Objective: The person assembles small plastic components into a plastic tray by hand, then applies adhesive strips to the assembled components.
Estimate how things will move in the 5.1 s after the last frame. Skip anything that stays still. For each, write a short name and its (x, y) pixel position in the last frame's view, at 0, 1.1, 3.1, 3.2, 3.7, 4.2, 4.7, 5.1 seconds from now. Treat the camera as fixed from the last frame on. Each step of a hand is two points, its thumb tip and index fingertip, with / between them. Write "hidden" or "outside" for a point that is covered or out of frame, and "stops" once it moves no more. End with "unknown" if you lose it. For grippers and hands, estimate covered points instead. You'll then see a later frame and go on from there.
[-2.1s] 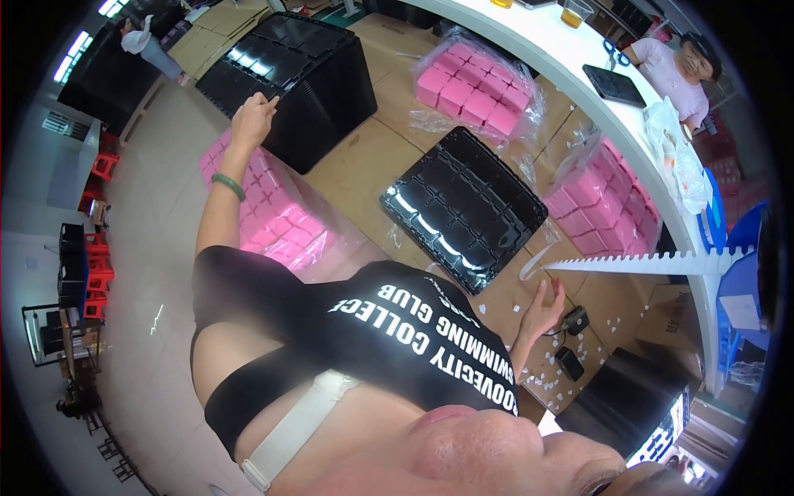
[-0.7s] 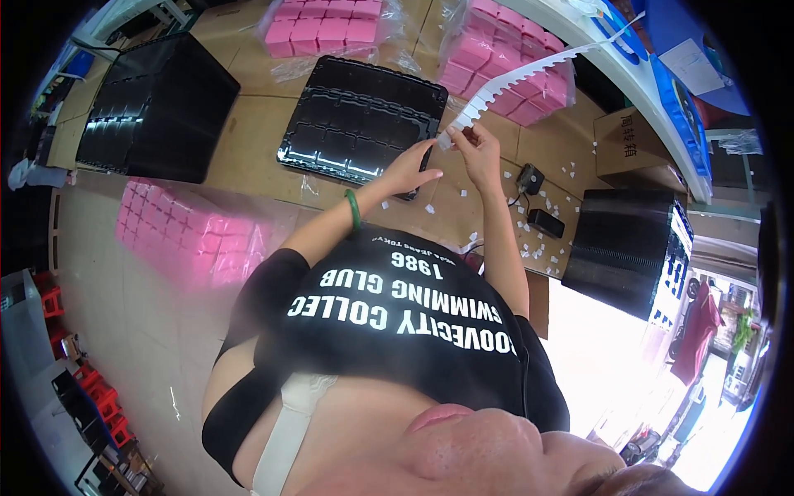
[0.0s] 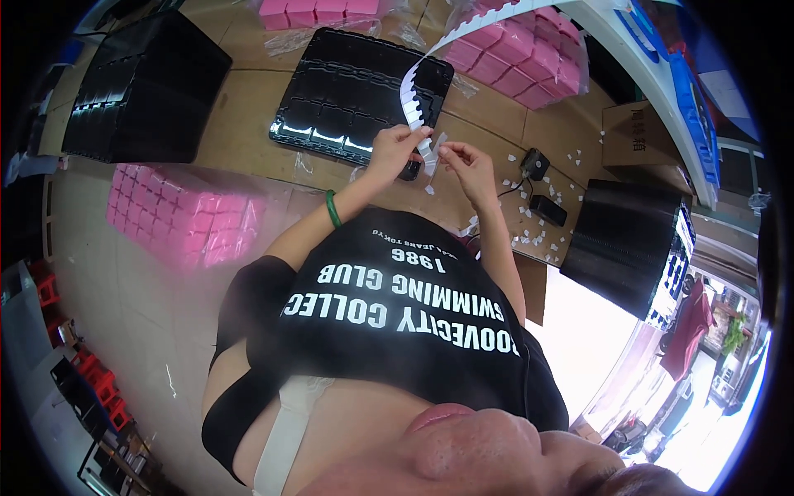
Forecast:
long white notched adhesive strip: (428, 56) (519, 92) (519, 143) (520, 141) (513, 141) (505, 130) (542, 135) (553, 154)
small white adhesive tab: hidden hidden (306, 128) (306, 129) (305, 132) (330, 132) hidden hidden
left hand: (427, 131)/(430, 139) (362, 157)/(372, 161) (345, 168)/(342, 150) (343, 167)/(341, 149) (337, 165)/(337, 146) (333, 159)/(337, 143) (344, 160)/(357, 139) (353, 158)/(363, 143)
right hand: (445, 150)/(443, 146) (409, 151)/(411, 152) (311, 124)/(315, 123) (311, 124)/(315, 124) (307, 132)/(310, 130) (343, 128)/(343, 126) (457, 172)/(459, 166) (381, 147)/(374, 144)

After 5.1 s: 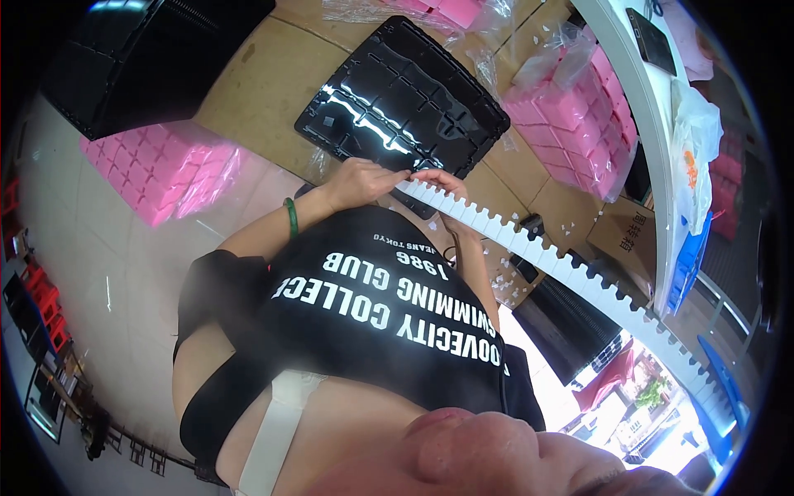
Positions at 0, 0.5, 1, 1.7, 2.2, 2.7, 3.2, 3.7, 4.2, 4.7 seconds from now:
long white notched adhesive strip: (564, 270) (562, 267) (553, 264) (546, 257) (565, 261) (547, 235) (512, 201) (529, 219) (545, 235) (550, 234)
small white adhesive tab: hidden (485, 127) (484, 124) (491, 152) hidden hidden hidden hidden hidden hidden
small white adhesive tab: hidden hidden hidden hidden hidden (421, 71) (395, 55) (398, 55) (403, 64) (396, 51)
left hand: (390, 184)/(406, 174) (406, 175)/(419, 165) (414, 172)/(425, 162) (412, 166)/(425, 154) (413, 174)/(431, 162) (391, 165)/(404, 149) (398, 154)/(411, 136) (401, 159)/(413, 142) (394, 164)/(408, 145) (406, 168)/(419, 153)
right hand: (424, 188)/(416, 177) (492, 132)/(492, 131) (489, 125)/(491, 125) (499, 157)/(499, 157) (465, 184)/(458, 173) (429, 74)/(429, 73) (399, 54)/(403, 52) (405, 52)/(407, 52) (404, 68)/(406, 66) (404, 50)/(407, 51)

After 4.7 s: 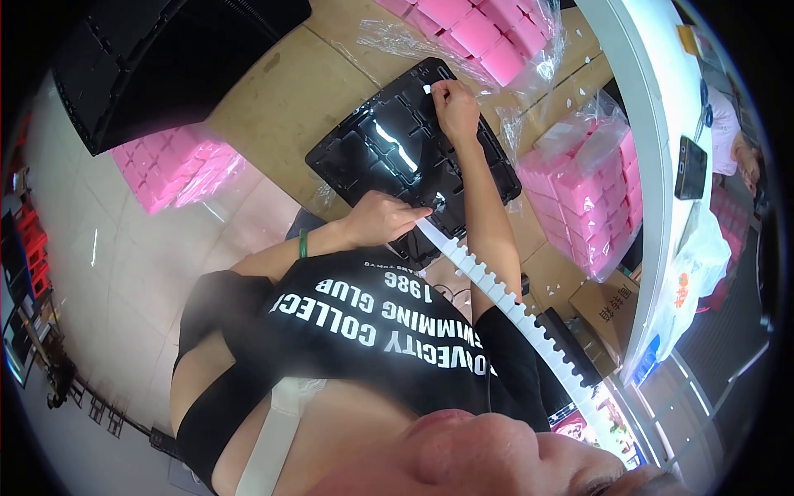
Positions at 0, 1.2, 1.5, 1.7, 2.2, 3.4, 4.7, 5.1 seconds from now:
long white notched adhesive strip: (527, 326) (537, 333) (577, 389) (573, 348) stops
pink foam sheet with cross slits: (478, 25) (478, 25) (478, 25) (478, 25) outside (504, 117) (435, 188) (443, 199)
left hand: (411, 222)/(427, 211) (442, 228)/(449, 227) (556, 334)/(570, 330) (533, 263)/(556, 251) (374, 114)/(381, 105) (410, 84)/(408, 80) (338, 150)/(336, 142) (378, 201)/(391, 190)
right hand: (436, 90)/(439, 91) (483, 236)/(486, 234) (472, 336)/(475, 335) (451, 278)/(450, 272) (493, 81)/(499, 72) (480, 191)/(478, 186) (432, 232)/(437, 225) (423, 235)/(427, 227)

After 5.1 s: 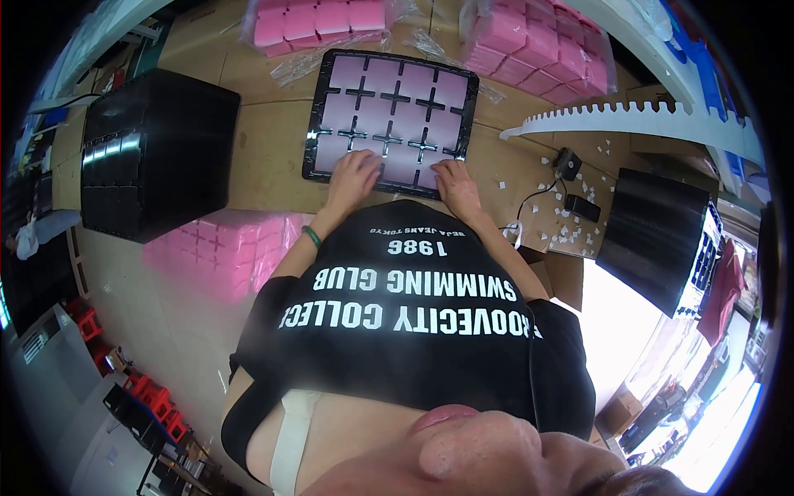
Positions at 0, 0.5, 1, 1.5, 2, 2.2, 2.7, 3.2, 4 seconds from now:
black plastic tray: (392, 122) (392, 122) (390, 128) (391, 127) (394, 132) (390, 130) (391, 129) (391, 124) (108, 253)
pink foam sheet with cross slits: (392, 122) (390, 121) (388, 123) (387, 118) (389, 112) (386, 108) (386, 111) (390, 121) (164, 161)
left hand: (376, 175)/(378, 159) (371, 188)/(372, 166) (318, 165)/(305, 153) (323, 169)/(314, 145) (348, 82)/(322, 73) (347, 80)/(326, 72) (338, 76)/(311, 79) (310, 150)/(301, 153) (93, 297)/(82, 275)
right hand: (439, 179)/(435, 170) (433, 193)/(426, 186) (438, 185)/(472, 155) (447, 184)/(477, 148) (456, 101)/(491, 93) (452, 104)/(482, 90) (466, 102)/(494, 90) (441, 178)/(473, 139) (461, 159)/(488, 133)

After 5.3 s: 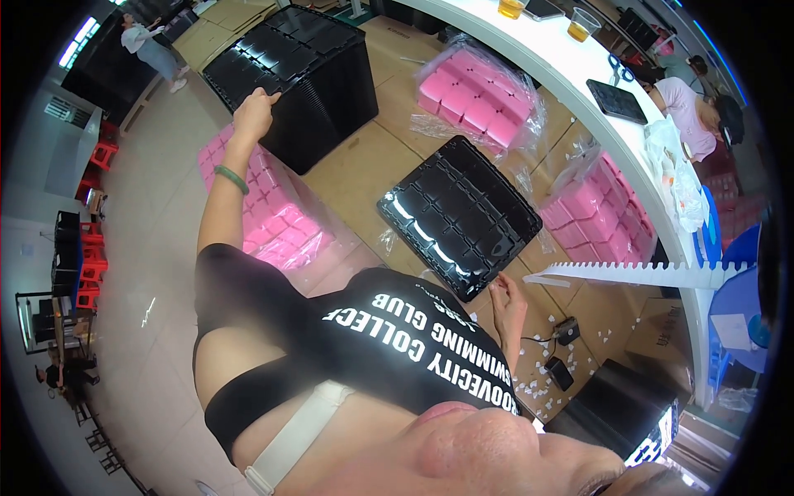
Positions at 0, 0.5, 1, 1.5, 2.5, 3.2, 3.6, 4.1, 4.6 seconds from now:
long white notched adhesive strip: (645, 275) (645, 275) (624, 259) (604, 252) (570, 244) (571, 250) (570, 248) (559, 255) (564, 266)
black plastic tray: (275, 56) (312, 69) stops
left hand: (273, 101)/(277, 98) (319, 120)/(318, 99) (504, 275)/(508, 259) (491, 284)/(488, 290) (425, 237)/(424, 244) (439, 246)/(438, 250) (433, 247)/(432, 252) (424, 250)/(423, 255) (420, 257)/(435, 244)
right hand: (494, 287)/(503, 275) (539, 293)/(551, 287) (513, 270)/(514, 266) (516, 276)/(516, 271) (474, 278)/(476, 278) (475, 287)/(477, 285) (473, 280)/(476, 279) (469, 279)/(472, 280) (538, 387)/(542, 386)

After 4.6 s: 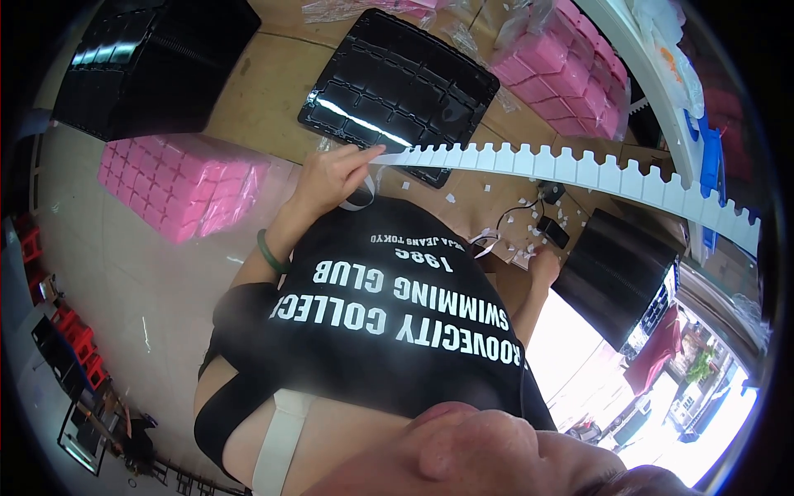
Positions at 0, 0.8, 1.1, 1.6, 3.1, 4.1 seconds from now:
long white notched adhesive strip: (571, 170) (558, 186) (527, 174) (515, 189) (516, 120) (513, 155)
small white adhesive tab: hidden hidden (349, 121) (334, 116) hidden hidden
left hand: (366, 168)/(379, 147) (341, 173)/(346, 146) (310, 163)/(309, 136) (324, 167)/(330, 143) (315, 128)/(319, 113) (333, 138)/(331, 125)
right hand: (535, 253)/(539, 251) (389, 151)/(375, 151) (358, 120)/(359, 121) (339, 113)/(343, 111) (343, 105)/(346, 96) (335, 113)/(335, 106)

